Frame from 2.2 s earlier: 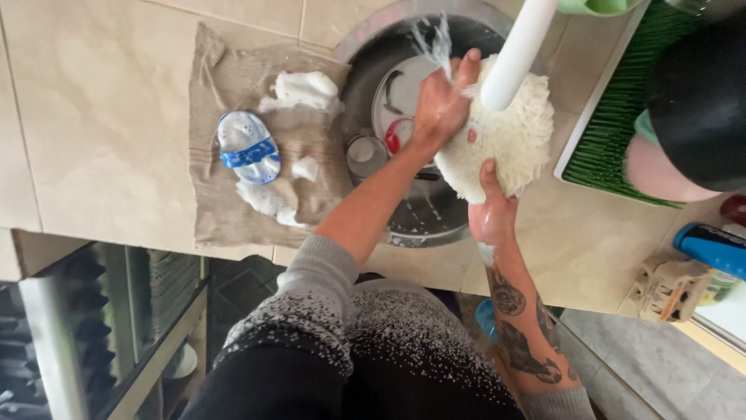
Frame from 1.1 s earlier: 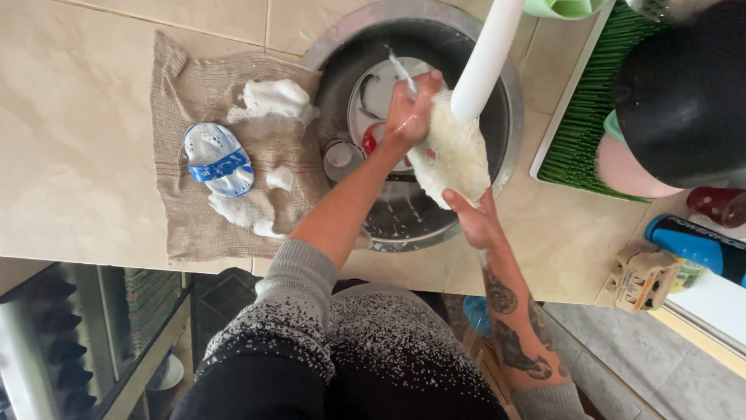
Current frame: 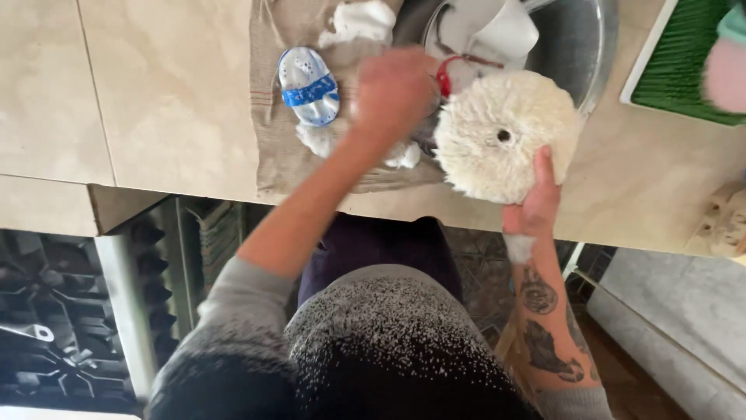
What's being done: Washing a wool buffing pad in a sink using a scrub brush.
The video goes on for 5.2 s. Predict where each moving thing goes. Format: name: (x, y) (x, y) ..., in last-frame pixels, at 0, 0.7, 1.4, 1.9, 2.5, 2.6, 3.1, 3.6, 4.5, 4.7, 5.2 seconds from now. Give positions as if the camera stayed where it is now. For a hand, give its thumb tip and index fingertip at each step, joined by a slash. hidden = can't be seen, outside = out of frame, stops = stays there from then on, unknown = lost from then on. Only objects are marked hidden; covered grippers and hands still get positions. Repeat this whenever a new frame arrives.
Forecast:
white wool buffing pad: (506, 136) (429, 175) (480, 170) (514, 161) stops
blue scrub brush with strap: (309, 86) (429, 20) (478, 15) outside (517, 0) outside (538, 8) outside (530, 5) outside outside
left hand: (421, 83)/(422, 79) outside outside outside (596, 34)/outside (593, 10)/outside outside outside outside outside outside
right hand: (544, 149)/(535, 131) (466, 199)/(471, 179) (510, 188)/(528, 182) outside outside outside outside outside outside outside (516, 103)/(544, 55)

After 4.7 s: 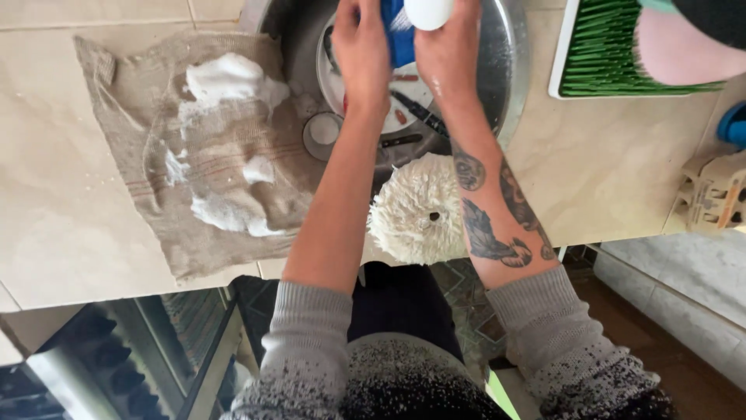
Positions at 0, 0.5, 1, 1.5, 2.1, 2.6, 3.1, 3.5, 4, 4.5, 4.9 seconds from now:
white wool buffing pad: (422, 211) (422, 211) (360, 206) (273, 196) (269, 188) (269, 196) (242, 187) (224, 206) (222, 201) (218, 188) (217, 190)
blue scrub brush with strap: (399, 33) (389, 31) (225, 120) (219, 166) (199, 168) (207, 169) (215, 184) (215, 186) (183, 167) (184, 142) (176, 147)
left hand: outside/(374, 4) (360, 24)/(358, 16) (213, 132)/(172, 91) (240, 176)/(182, 148) (203, 152)/(166, 146) (238, 152)/(233, 151) (240, 172)/(188, 176) (234, 176)/(213, 182) (225, 158)/(219, 168) (217, 140)/(210, 143) (205, 136)/(203, 149)
right hand: outside (409, 163)/(427, 105) (377, 189)/(393, 144) (312, 150)/(307, 145) (314, 142)/(293, 145) (306, 148)/(278, 149) (283, 154)/(286, 151) (257, 246)/(288, 169) (245, 247)/(280, 163) (243, 239)/(280, 158) (240, 233)/(273, 154)

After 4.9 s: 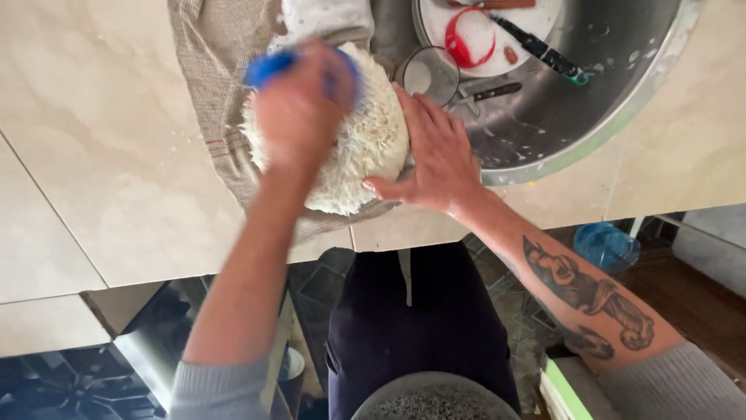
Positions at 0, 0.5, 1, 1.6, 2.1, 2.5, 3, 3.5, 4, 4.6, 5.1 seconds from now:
white wool buffing pad: (344, 131) (346, 130) (336, 132) (338, 125) (327, 134) (337, 139) (336, 134) (324, 127) (320, 116) (332, 134) (328, 129)
blue scrub brush with strap: (302, 73) (304, 71) (299, 81) (297, 63) (355, 68) (290, 88) (299, 97) (340, 111) (342, 144) (312, 182) (304, 185)
left hand: (337, 59)/(331, 77) (334, 56)/(315, 74) (335, 90)/(325, 89) (313, 33)/(297, 47) (375, 74)/(365, 74) (322, 71)/(313, 81) (336, 86)/(326, 96) (365, 129)/(356, 125) (379, 145)/(376, 137) (314, 121)/(304, 131) (327, 150)/(313, 157)
right hand: (366, 184)/(406, 86) (364, 187)/(403, 86) (365, 194)/(400, 93) (363, 189)/(404, 89) (367, 187)/(402, 90) (368, 190)/(406, 84) (369, 193)/(404, 94) (371, 184)/(404, 89) (370, 182)/(383, 94) (378, 207)/(375, 116) (378, 205)/(372, 125)

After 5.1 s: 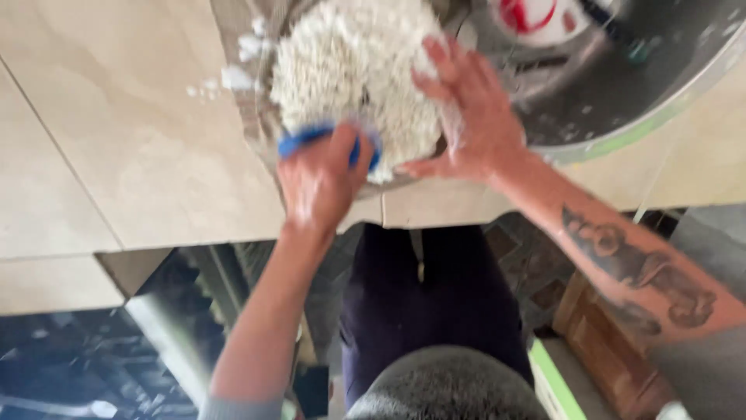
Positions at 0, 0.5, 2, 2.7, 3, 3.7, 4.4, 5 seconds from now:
white wool buffing pad: (359, 84) (368, 95) (365, 105) (370, 79) (362, 76) (362, 71) (362, 64) (363, 71)
blue scrub brush with strap: (329, 145) (310, 48) (396, 41) (307, 43) (288, 60) (342, 131) (329, 132) (323, 129)
left hand: (356, 107)/(340, 114) (362, 44)/(337, 62) (401, 59)/(379, 49) (365, 70)/(347, 56) (373, 68)/(348, 62) (371, 148)/(371, 150) (339, 92)/(337, 109) (336, 87)/(328, 107)
right hand: (403, 173)/(410, 80) (405, 171)/(412, 74) (395, 169)/(414, 76) (394, 173)/(410, 76) (398, 167)/(417, 74) (409, 166)/(417, 61) (410, 158)/(425, 53) (403, 168)/(418, 71)

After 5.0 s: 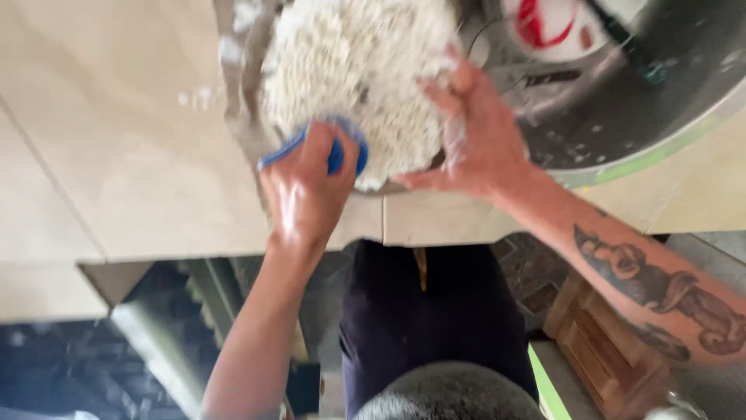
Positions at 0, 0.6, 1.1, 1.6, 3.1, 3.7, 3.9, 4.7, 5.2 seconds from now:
white wool buffing pad: (359, 86) (348, 86) (352, 79) (345, 77) (375, 64) (375, 64) (375, 64) (432, 39) outside
blue scrub brush with strap: (317, 146) (302, 142) (338, 98) (414, 125) (435, 215) (446, 192) (446, 171) (363, 89) outside
left hand: (330, 104)/(322, 123) (362, 135)/(354, 141) (354, 112)/(361, 111) (467, 124)/(463, 61) (421, 215)/(420, 171) (473, 273)/(450, 164) (574, 339)/(461, 28) (401, 76)/outside outside
right hand: (399, 182)/(416, 87) (390, 175)/(429, 45) (388, 168)/(427, 51) (402, 172)/(424, 50) (488, 128)/(412, 109) (473, 121)/(421, 106) (460, 85)/(370, 54) (452, 54)/outside outside

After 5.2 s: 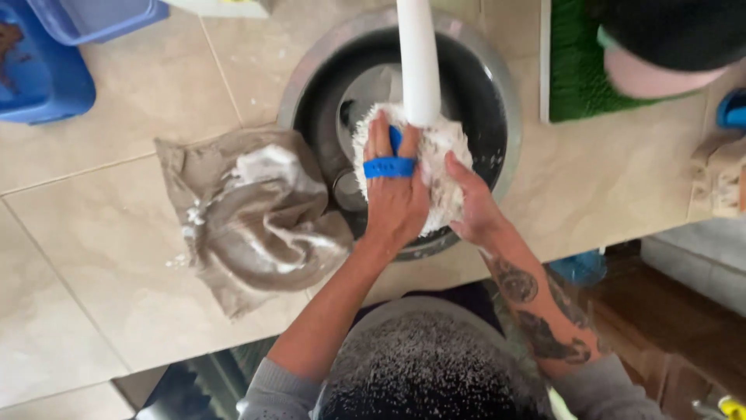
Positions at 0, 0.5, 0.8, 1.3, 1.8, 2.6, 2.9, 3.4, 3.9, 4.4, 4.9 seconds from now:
white wool buffing pad: (420, 166) (412, 146) (405, 137) (397, 145) (403, 124) (411, 137) (421, 135) (438, 141) (446, 129) (429, 147) (392, 128)
blue scrub brush with strap: (392, 159) (387, 108) (387, 98) (398, 113) (430, 149) (385, 93) (400, 93) (383, 94) (372, 103) (380, 102) (439, 122)
left hand: (420, 161)/(417, 116) (411, 94)/(393, 48) (419, 87)/(392, 46) (435, 122)/(428, 87) (457, 123)/(440, 92) (417, 82)/(383, 42) (434, 95)/(427, 91) (425, 104)/(399, 64) (385, 90)/(403, 77) (419, 99)/(419, 74) (476, 129)/(492, 91)
right hand: (451, 156)/(417, 147) (451, 113)/(420, 109) (458, 106)/(426, 97) (463, 99)/(423, 95) (473, 90)/(448, 81) (460, 99)/(427, 98) (469, 100)/(437, 99) (483, 114)/(446, 115) (496, 115)/(464, 111) (463, 109)/(429, 97) (486, 100)/(440, 95)

